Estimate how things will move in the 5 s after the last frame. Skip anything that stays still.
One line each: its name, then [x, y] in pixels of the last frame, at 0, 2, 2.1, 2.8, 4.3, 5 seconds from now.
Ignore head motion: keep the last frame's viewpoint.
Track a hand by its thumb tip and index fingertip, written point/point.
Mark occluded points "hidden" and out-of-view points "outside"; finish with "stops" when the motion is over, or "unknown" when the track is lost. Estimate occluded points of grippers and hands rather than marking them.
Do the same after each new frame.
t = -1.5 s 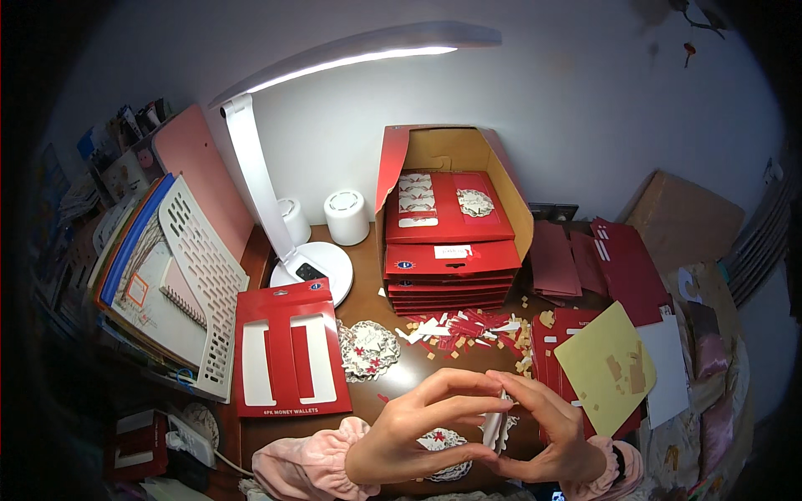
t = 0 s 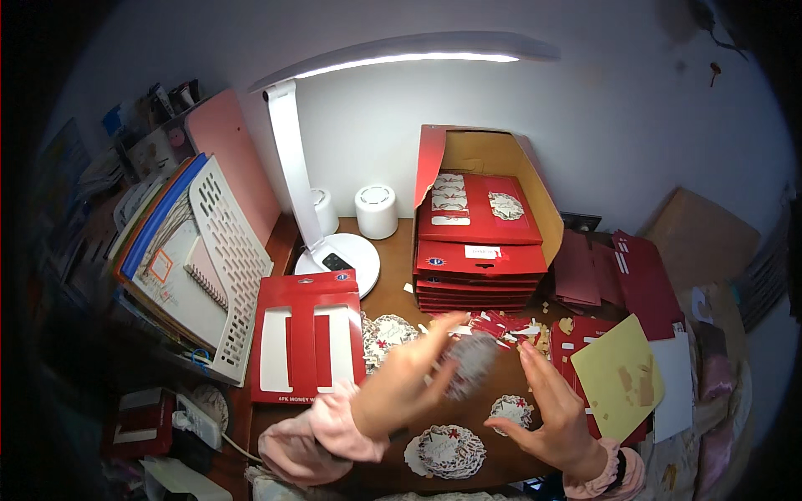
round white floral paper cutout: [467, 363] [395, 340] stops
round white floral paper cutout: [450, 450] [496, 407] [496, 407] [504, 403] [508, 412] [508, 411]
left hand: [450, 364]/[462, 324] [483, 421]/[492, 389] [482, 421]/[492, 387] [488, 419]/[494, 362] [501, 457]/[522, 377] [490, 449]/[512, 378]
right hand: [490, 421]/[520, 357] [484, 439]/[513, 374] [483, 441]/[512, 375] [508, 433]/[509, 382] [494, 448]/[512, 368] [497, 458]/[512, 370]

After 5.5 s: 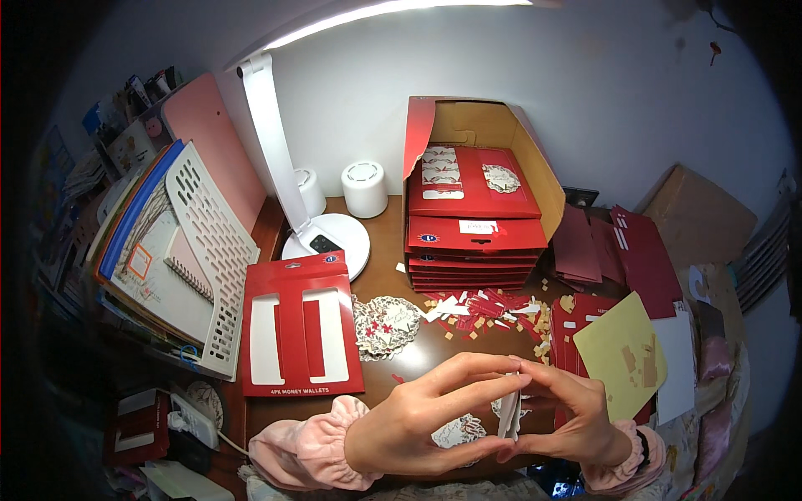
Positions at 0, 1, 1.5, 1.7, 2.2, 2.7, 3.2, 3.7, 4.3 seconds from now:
round white floral paper cutout: [510, 408] [507, 377] [430, 328] [383, 316] [384, 317] stops
round white floral paper cutout: hidden [455, 437] [455, 437] [455, 437] [453, 435] [451, 432] [476, 400] [492, 374] [499, 384]
left hand: [497, 442]/[524, 379] [457, 387]/[487, 341] [419, 329]/[430, 285] [366, 312]/[376, 283] [429, 337]/[436, 304] [440, 327]/[445, 302] [463, 374]/[463, 352] [475, 384]/[480, 365] [489, 425]/[497, 347]
right hand: [501, 447]/[512, 360] [508, 438]/[524, 340] [482, 419]/[507, 344] [467, 458]/[461, 404] [459, 458]/[454, 410] [455, 451]/[450, 411] [487, 394]/[485, 387] [488, 410]/[507, 340] [488, 427]/[504, 345]

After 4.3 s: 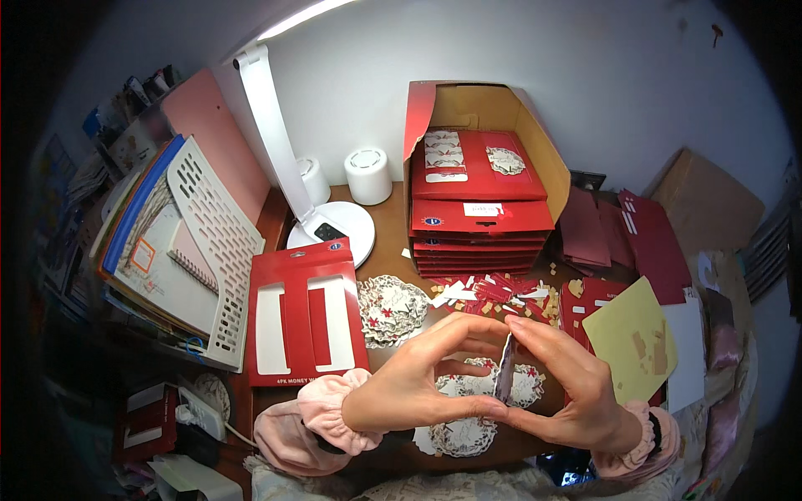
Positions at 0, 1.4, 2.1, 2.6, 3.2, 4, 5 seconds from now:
left hand: [496, 412]/[504, 331] [485, 370]/[493, 335] [498, 403]/[507, 325] [494, 409]/[507, 330] [493, 411]/[505, 326] [500, 407]/[505, 328] [484, 398]/[504, 328]
right hand: [495, 414]/[511, 329] [498, 396]/[505, 324] [498, 414]/[510, 321] [504, 415]/[509, 327] [508, 418]/[512, 328] [500, 417]/[510, 332] [494, 409]/[512, 326]

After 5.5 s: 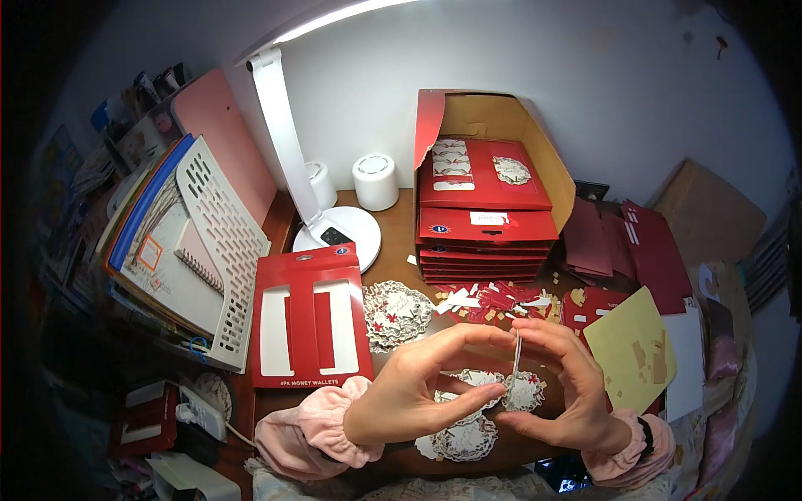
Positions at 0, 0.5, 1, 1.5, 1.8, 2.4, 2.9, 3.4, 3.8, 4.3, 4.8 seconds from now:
round white floral paper cutout: [515, 369] [427, 310] [399, 311] stops
round white floral paper cutout: [484, 382] [484, 382] [479, 390] [495, 376] [503, 360] [507, 374] [505, 362] [511, 358] [518, 354] [515, 369] [514, 374]
left hand: [491, 397]/[502, 338] [416, 304]/[423, 274] [416, 294]/[419, 275] [460, 315]/[465, 295] [481, 363]/[491, 329] [495, 382]/[502, 345] [495, 370]/[502, 335] [498, 376]/[504, 349] [505, 386]/[511, 348] [511, 411]/[516, 334] [507, 417]/[515, 338]
right hand: [499, 417]/[519, 334] [499, 386]/[501, 330] [500, 412]/[482, 396] [510, 406]/[499, 390] [497, 410]/[498, 386] [496, 407]/[515, 333] [491, 411]/[516, 329] [502, 391]/[526, 313] [497, 400]/[524, 317] [499, 412]/[521, 328] [498, 417]/[518, 335]

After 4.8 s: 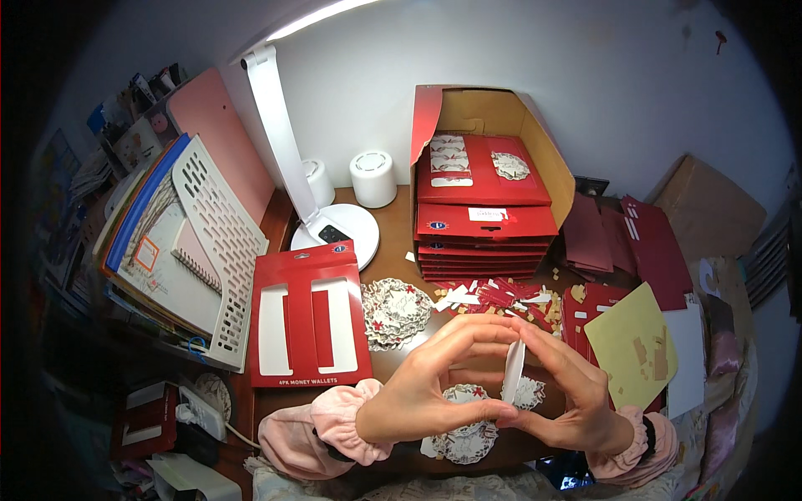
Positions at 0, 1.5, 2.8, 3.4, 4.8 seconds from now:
round white floral paper cutout: [513, 373] [518, 381] [520, 385] [523, 392] [533, 385]
left hand: [506, 416]/[513, 336] [503, 395]/[510, 353] [508, 427]/[517, 337] [501, 433]/[517, 335] [509, 424]/[517, 341]
right hand: [498, 417]/[517, 334] [504, 413]/[519, 342] [503, 435]/[521, 362] [502, 436]/[525, 365] [503, 429]/[525, 362]

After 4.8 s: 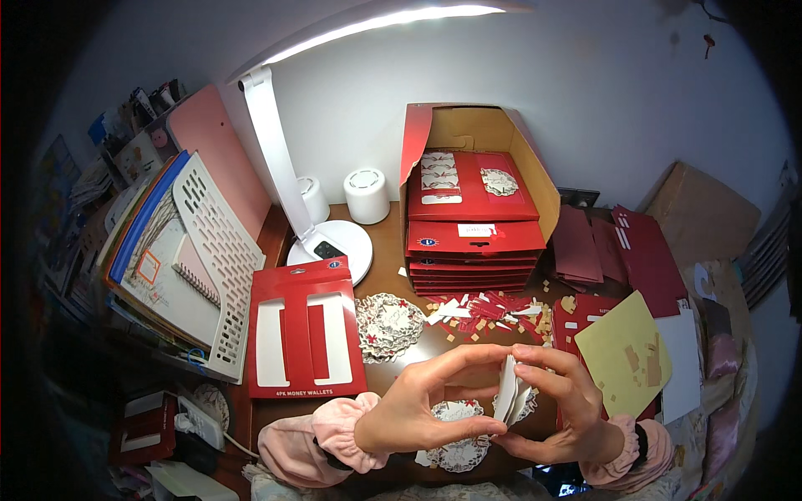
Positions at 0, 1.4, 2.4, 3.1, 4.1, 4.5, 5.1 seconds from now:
round white floral paper cutout: [511, 392] [390, 318] stops
round white floral paper cutout: [459, 420] [453, 418] [459, 411] [505, 391] [505, 374] [502, 383] [507, 390]
left hand: [497, 431]/[504, 351] [376, 309]/[377, 283] [432, 345]/[436, 320] [485, 400]/[497, 382] [493, 393]/[496, 371] [489, 400]/[495, 364] [499, 413]/[508, 356]
right hand: [492, 436]/[509, 371] [470, 438]/[468, 398] [459, 437]/[461, 392] [493, 426]/[510, 361] [499, 407]/[512, 341] [490, 416]/[507, 343] [494, 428]/[509, 358]

